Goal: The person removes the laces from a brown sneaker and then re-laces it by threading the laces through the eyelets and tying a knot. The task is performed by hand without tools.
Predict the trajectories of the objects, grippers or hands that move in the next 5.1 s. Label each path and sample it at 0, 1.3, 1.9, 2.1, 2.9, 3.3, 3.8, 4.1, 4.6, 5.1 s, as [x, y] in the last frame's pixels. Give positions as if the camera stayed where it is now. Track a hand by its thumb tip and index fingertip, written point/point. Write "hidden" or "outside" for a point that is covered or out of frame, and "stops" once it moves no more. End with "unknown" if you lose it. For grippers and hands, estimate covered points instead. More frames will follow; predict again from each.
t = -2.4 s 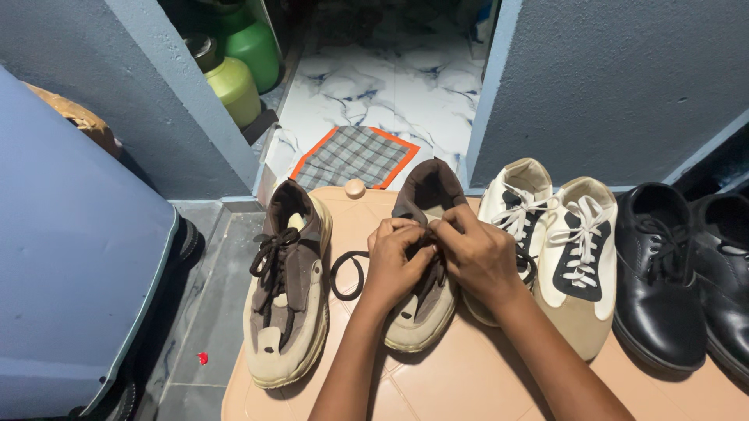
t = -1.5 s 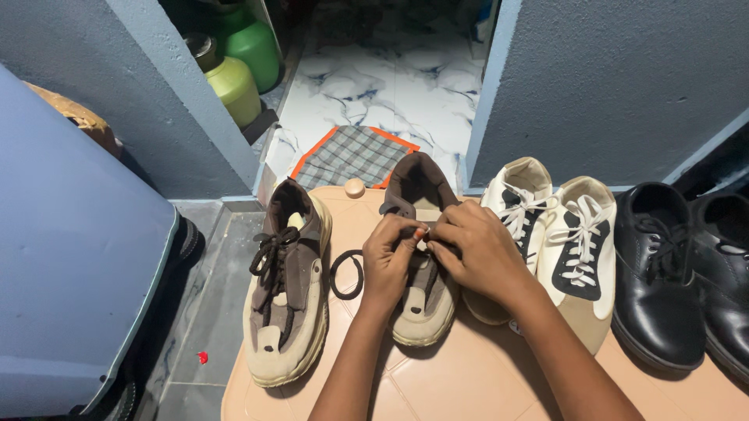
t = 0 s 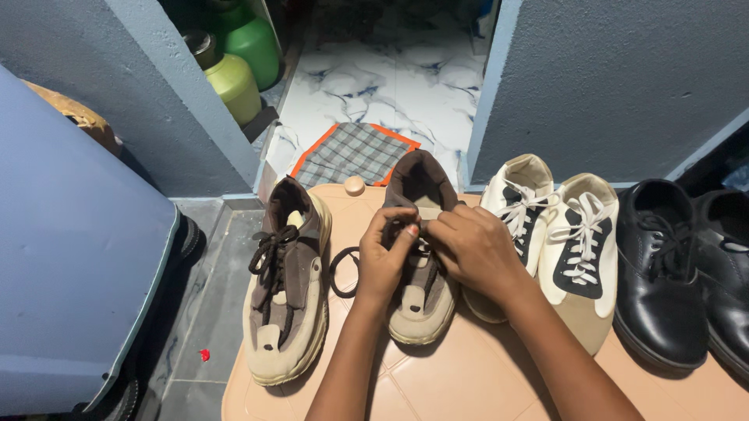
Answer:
dark brown shoelace: [420, 246] [416, 234] [422, 236] [427, 240] [412, 231] [412, 226] [416, 232] [417, 236] [410, 233] [398, 237]
left hand: [415, 229]/[413, 216] [418, 233]/[415, 215] [429, 238]/[422, 238] [423, 231]/[422, 232] [396, 221]/[403, 219] [410, 228]/[414, 221] [409, 225]/[412, 220] [404, 224]/[407, 221] [392, 219]/[398, 216] [418, 248]/[421, 221]
right hand: [432, 244]/[433, 231] [432, 237]/[440, 232] [443, 216]/[440, 209] [457, 218]/[449, 211] [442, 240]/[439, 229] [428, 242]/[430, 231] [439, 250]/[434, 230] [447, 250]/[429, 234] [422, 246]/[423, 235] [426, 238]/[425, 223]

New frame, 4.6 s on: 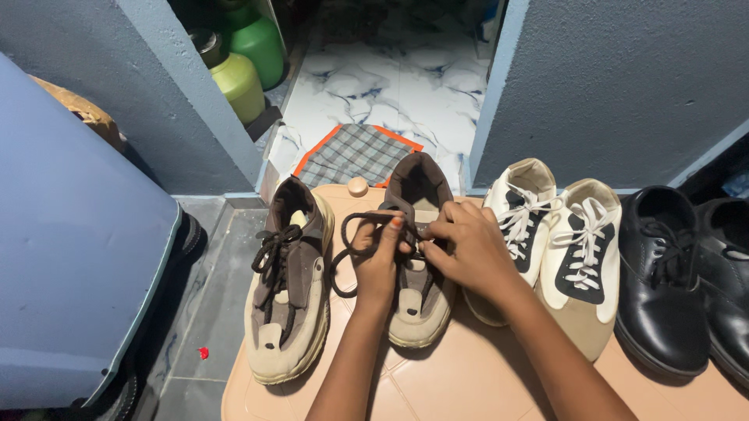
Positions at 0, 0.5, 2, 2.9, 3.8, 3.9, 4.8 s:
dark brown shoelace: [414, 234] [402, 238] [409, 222] [415, 219] [435, 240] [436, 238] [418, 240]
left hand: [397, 220]/[403, 217] [422, 249]/[425, 223] [430, 243]/[431, 237] [429, 242]/[423, 220] [408, 256]/[406, 237] [407, 249]/[407, 237] [412, 240]/[430, 214]
right hand: [426, 247]/[427, 237] [430, 240]/[429, 225] [436, 227]/[437, 221] [435, 225]/[432, 213] [507, 182]/[519, 163] [477, 200]/[476, 187] [420, 252]/[421, 240]

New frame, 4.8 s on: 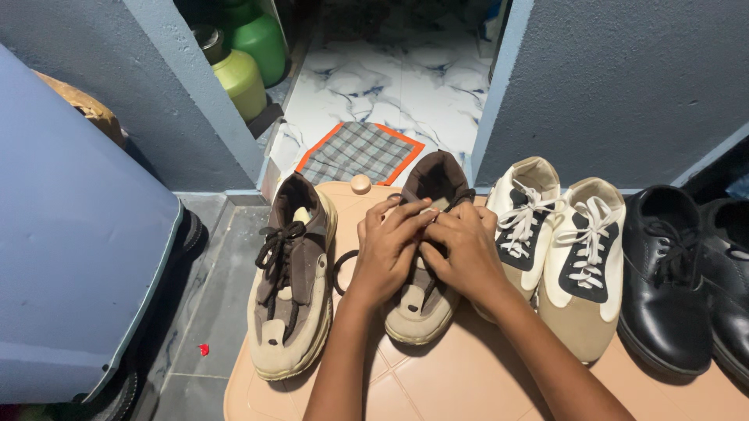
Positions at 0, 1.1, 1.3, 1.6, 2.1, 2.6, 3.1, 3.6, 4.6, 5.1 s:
left hand: [416, 237]/[434, 212] [408, 242]/[407, 222] [411, 243]/[408, 222] [411, 244]/[408, 235] [411, 245]/[408, 219] [414, 248]/[412, 236] [413, 240]/[410, 233] [419, 247]/[418, 239] stops
right hand: [423, 249]/[424, 238] [428, 245]/[423, 228] [417, 245]/[419, 237] [431, 232]/[436, 229] [419, 248]/[419, 232] [442, 231]/[446, 230] [425, 252]/[414, 221] [440, 239]/[439, 237] [432, 239]/[432, 232] [444, 244]/[441, 223]

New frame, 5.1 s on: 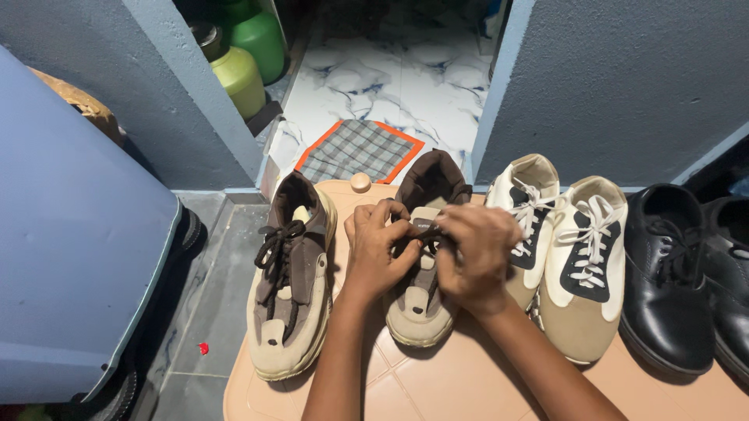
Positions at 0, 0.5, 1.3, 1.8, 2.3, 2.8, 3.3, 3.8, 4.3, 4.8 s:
dark brown shoelace: [429, 236] [428, 237] [430, 235] [427, 233] [442, 231] [445, 233] [439, 232] [422, 246] [419, 241] [428, 239]
left hand: [420, 247]/[416, 238] [417, 250]/[416, 237] [418, 249]/[413, 237] [416, 249]/[411, 237] [417, 248]/[414, 236] [418, 249]/[414, 237] [415, 247]/[413, 236] [398, 243]/[404, 220] [399, 246]/[403, 230] [406, 248]/[412, 231]
right hand: [444, 243]/[441, 223] [425, 245]/[428, 237] [441, 241]/[447, 214] [425, 241]/[428, 235] [470, 219]/[473, 219] [499, 218]/[496, 215] [494, 220]/[488, 216] [426, 257]/[419, 225] [427, 244]/[424, 234] [441, 240]/[435, 231]

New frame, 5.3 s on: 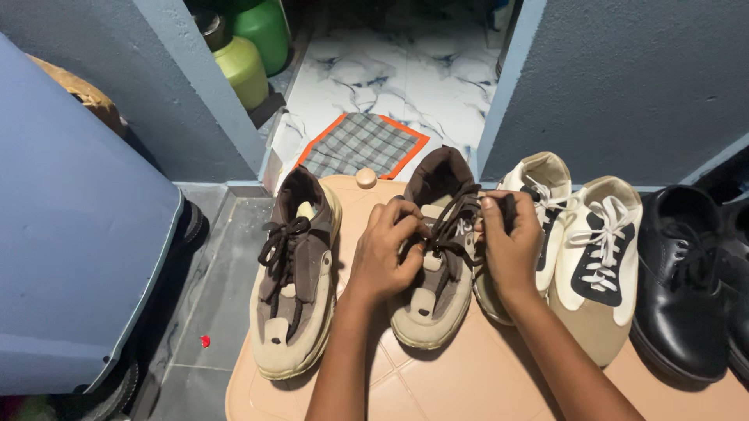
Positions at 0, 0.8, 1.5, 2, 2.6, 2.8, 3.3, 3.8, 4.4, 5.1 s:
brown and beige sneaker: [435, 249] [435, 249] [433, 249] [433, 249] [434, 249] [434, 248] [430, 240] [429, 241] [428, 240] [424, 227]
dark brown shoelace: [448, 227] [440, 227] [421, 217] [424, 217] [432, 232] [436, 232] [448, 213] [425, 235] [428, 173] [433, 169]
left hand: [418, 249]/[421, 234] [413, 243]/[417, 232] [349, 200]/[358, 202] [380, 214]/[366, 185] [377, 211]/[372, 182] [409, 220]/[406, 211] [434, 233]/[422, 197] [390, 212]/[391, 213] [422, 226]/[414, 222] [437, 221]/[433, 223]
right hand: [487, 199]/[488, 198] [460, 237]/[451, 216] [465, 220]/[481, 209] [454, 246]/[475, 221] [461, 242]/[465, 223] [463, 240]/[469, 220] [466, 231]/[460, 215] [465, 236]/[456, 232] [442, 260]/[461, 244] [452, 236]/[462, 233]

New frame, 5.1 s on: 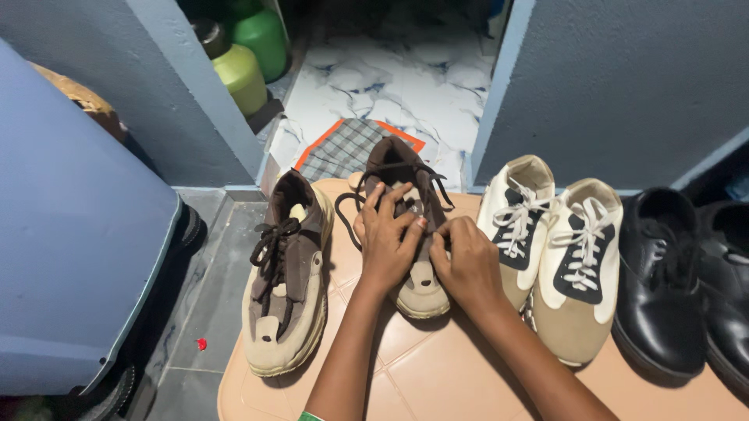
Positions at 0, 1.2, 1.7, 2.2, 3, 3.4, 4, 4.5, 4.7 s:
dark brown shoelace: [419, 173] [435, 228] [433, 225] [434, 229] [430, 224] [442, 230] stops
left hand: [423, 223]/[420, 225] [427, 227]/[421, 231] [426, 227]/[420, 230] [425, 227]/[420, 231] [425, 226]/[419, 232] [427, 230]/[418, 222] [434, 234]/[430, 227] [430, 241]/[431, 228] [434, 241]/[431, 230]
right hand: [437, 238]/[447, 235] [453, 231]/[457, 231] [436, 240]/[438, 231] [443, 244]/[445, 232] [435, 243]/[436, 232] [460, 228]/[466, 227] [439, 245]/[444, 230] [451, 236]/[455, 229] [456, 234]/[464, 231]

